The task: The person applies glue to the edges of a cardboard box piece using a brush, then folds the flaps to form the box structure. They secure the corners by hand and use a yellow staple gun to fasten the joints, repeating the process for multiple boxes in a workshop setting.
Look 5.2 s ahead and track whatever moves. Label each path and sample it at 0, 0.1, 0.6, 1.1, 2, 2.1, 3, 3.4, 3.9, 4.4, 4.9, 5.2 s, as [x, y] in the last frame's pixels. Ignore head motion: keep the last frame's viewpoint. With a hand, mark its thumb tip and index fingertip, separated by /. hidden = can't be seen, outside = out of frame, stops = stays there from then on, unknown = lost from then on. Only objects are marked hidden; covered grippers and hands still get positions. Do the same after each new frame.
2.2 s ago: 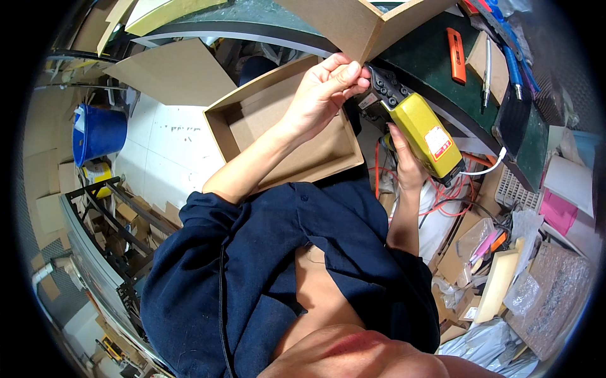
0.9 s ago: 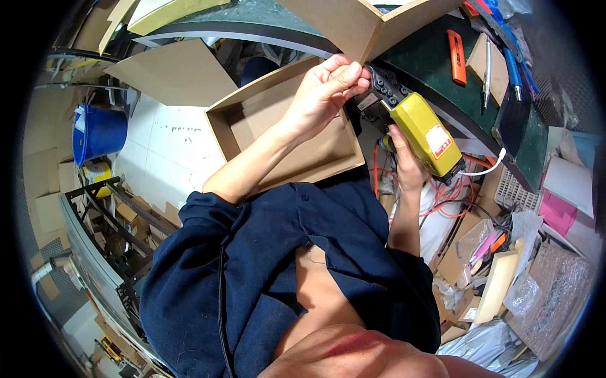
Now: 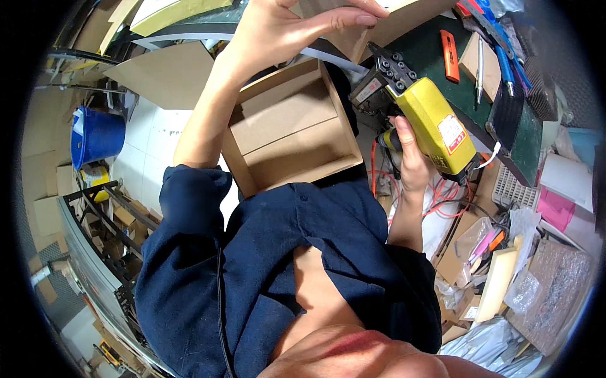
yellow staple gun: [426, 119] [427, 119] [427, 119] [427, 119] [426, 121] [426, 121] [536, 190] [528, 147] [524, 140] [532, 150] [529, 145] [529, 145]
joined brown box panels: [383, 26] [383, 26] [384, 27] [384, 28] [384, 29] [384, 29] [382, 29] [373, 29] outside [305, 8] [284, 1] [290, 3]
left hand: [365, 24]/[377, 10] [365, 24]/[376, 10] [357, 16]/[375, 11] [365, 18]/[382, 13] [366, 21]/[380, 16] [366, 20]/[379, 16] [321, 50]/[345, 55] [331, 49]/[353, 56] outside outside outside [203, 29]/[202, 31]
right hand: [393, 124]/[400, 107] [393, 124]/[400, 107] [392, 125]/[399, 108] [393, 124]/[400, 106] [393, 124]/[398, 106] [391, 124]/[397, 106] [533, 209]/[549, 192] [532, 173]/[542, 148] [523, 172]/[539, 140] [512, 144]/[526, 149] [498, 133]/[526, 138] [409, 124]/[410, 123]

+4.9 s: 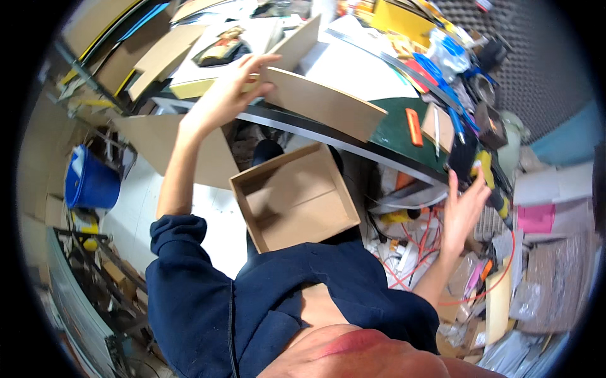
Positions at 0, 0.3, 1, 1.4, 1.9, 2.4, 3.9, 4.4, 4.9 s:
joined brown box panels: [308, 97] [312, 99] [312, 99] [312, 99] [318, 102] [318, 103] [298, 88] stops
short brown board panel: [289, 186] [289, 186] [304, 184] [339, 212] [468, 155] [399, 112] [392, 114] stops
left hand: [270, 85]/[279, 60] [249, 109]/[245, 109] [290, 212]/[291, 171] [308, 238]/[338, 187] [285, 81]/[294, 68] [291, 79]/[296, 67] [368, 130]/[374, 128] [370, 125]/[376, 121] [368, 126]/[375, 121]
right hand: [456, 174]/[480, 169] [392, 184]/[392, 183] [343, 185]/[344, 174] [380, 206]/[362, 180] [470, 202]/[486, 192] [360, 142]/[394, 116] [354, 155]/[360, 155] stops

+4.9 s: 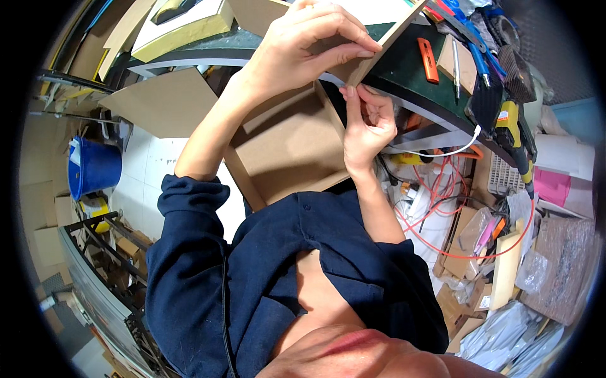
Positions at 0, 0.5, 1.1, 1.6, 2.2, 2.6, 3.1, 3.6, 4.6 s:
yellow staple gun: [508, 124] [508, 124] [508, 125] [535, 173] [449, 136] [435, 121] [436, 120] [436, 122] [421, 131]
joined brown box panels: [265, 19] [266, 18] [265, 16] [264, 16] [264, 13] [262, 13] [261, 15] [261, 17] [308, 40]
left hand: [361, 53]/[369, 45] [363, 54]/[372, 45] [357, 53]/[370, 50] [362, 52]/[370, 46] [360, 53]/[369, 46] [359, 54]/[369, 47] [358, 53]/[370, 48] [359, 54]/[371, 48] [334, 86]/[337, 80]
right hand: [350, 92]/[357, 91] [351, 92]/[358, 93] [509, 156]/[522, 133] [527, 188]/[535, 172] [417, 157]/[425, 133] [404, 134]/[410, 112] [404, 132]/[410, 113] [402, 134]/[407, 116] [397, 141]/[402, 128]

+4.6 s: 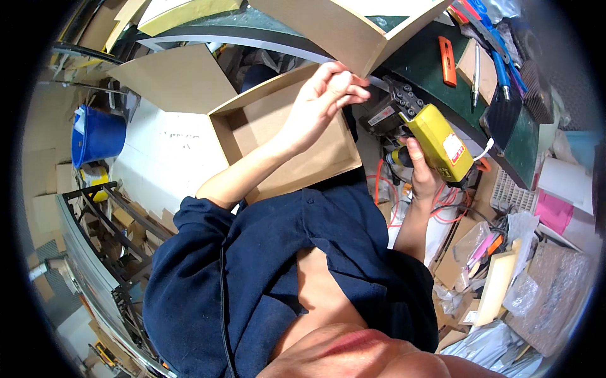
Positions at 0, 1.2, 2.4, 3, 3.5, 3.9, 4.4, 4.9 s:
yellow staple gun: [431, 135] [420, 133] [431, 130] [432, 130] [432, 130] [437, 133] [535, 255] [528, 171]
joined brown box panels: [322, 25] [325, 29] [324, 27] [323, 27] [325, 28] [323, 24] outside [301, 16]
short brown board panel: [409, 28] [407, 33] [407, 31] [407, 32] [408, 31] [409, 30] [421, 22] [423, 17]
left hand: [342, 75]/[347, 70] [353, 80]/[357, 81] [354, 78]/[359, 78] [353, 78]/[359, 79] [353, 79]/[359, 79] [356, 86]/[360, 79] [363, 74]/[393, 22] [324, 8]/outside
right hand: [404, 142]/[411, 130] [393, 140]/[399, 124] [399, 137]/[404, 122] unknown

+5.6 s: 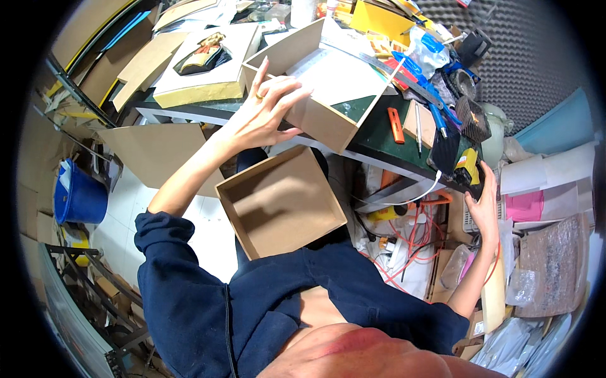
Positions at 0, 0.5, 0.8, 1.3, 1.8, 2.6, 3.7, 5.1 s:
joined brown box panels: [308, 113] [297, 58] [246, 50] [332, 32] [333, 47] [336, 45] [336, 45] [332, 51]
short brown board panel: [375, 102] [363, 71] [421, 71] [381, 101] [372, 101] [372, 96] [372, 96] [369, 91]
long brown board panel: [150, 60] [150, 60] [150, 60] [150, 60] [150, 60] [147, 63] [316, 132] [295, 113]
left hand: [297, 129]/[311, 90] [307, 94]/[351, 15] outside [354, 25]/[345, 32] [326, 31]/[336, 29] [134, 76]/[125, 66] [282, 113]/[291, 108] [263, 95]/[281, 86]
right hand: [471, 193]/[485, 161] [384, 150]/[449, 71] [409, 66]/[435, 19] [383, 70]/[378, 73] [370, 74]/[369, 80] [398, 129]/[408, 115] [392, 119]/[389, 94] [339, 150]/[355, 133]

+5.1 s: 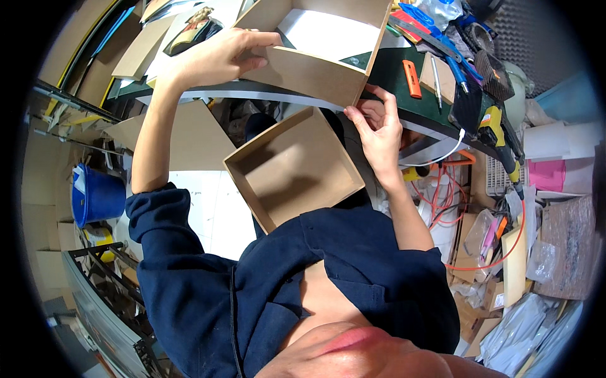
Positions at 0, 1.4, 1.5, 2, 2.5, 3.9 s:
joined brown box panels: [331, 7] [351, 18] [367, 20] [374, 45] [374, 47] [376, 41]
short brown board panel: [378, 43] [372, 49] [372, 49] [366, 61] [365, 63] [367, 58]
long brown board panel: [298, 74] [301, 68] [309, 71] [318, 85] stops
left hand: [260, 59]/[279, 47] [322, 76]/[329, 47] [338, 78]/[347, 59] [343, 73]/[349, 69] [346, 72]/[351, 66] [344, 73]/[351, 64]
right hand: [351, 109]/[367, 89] [341, 108]/[350, 105] [340, 108]/[350, 105] [341, 108]/[346, 108] stops

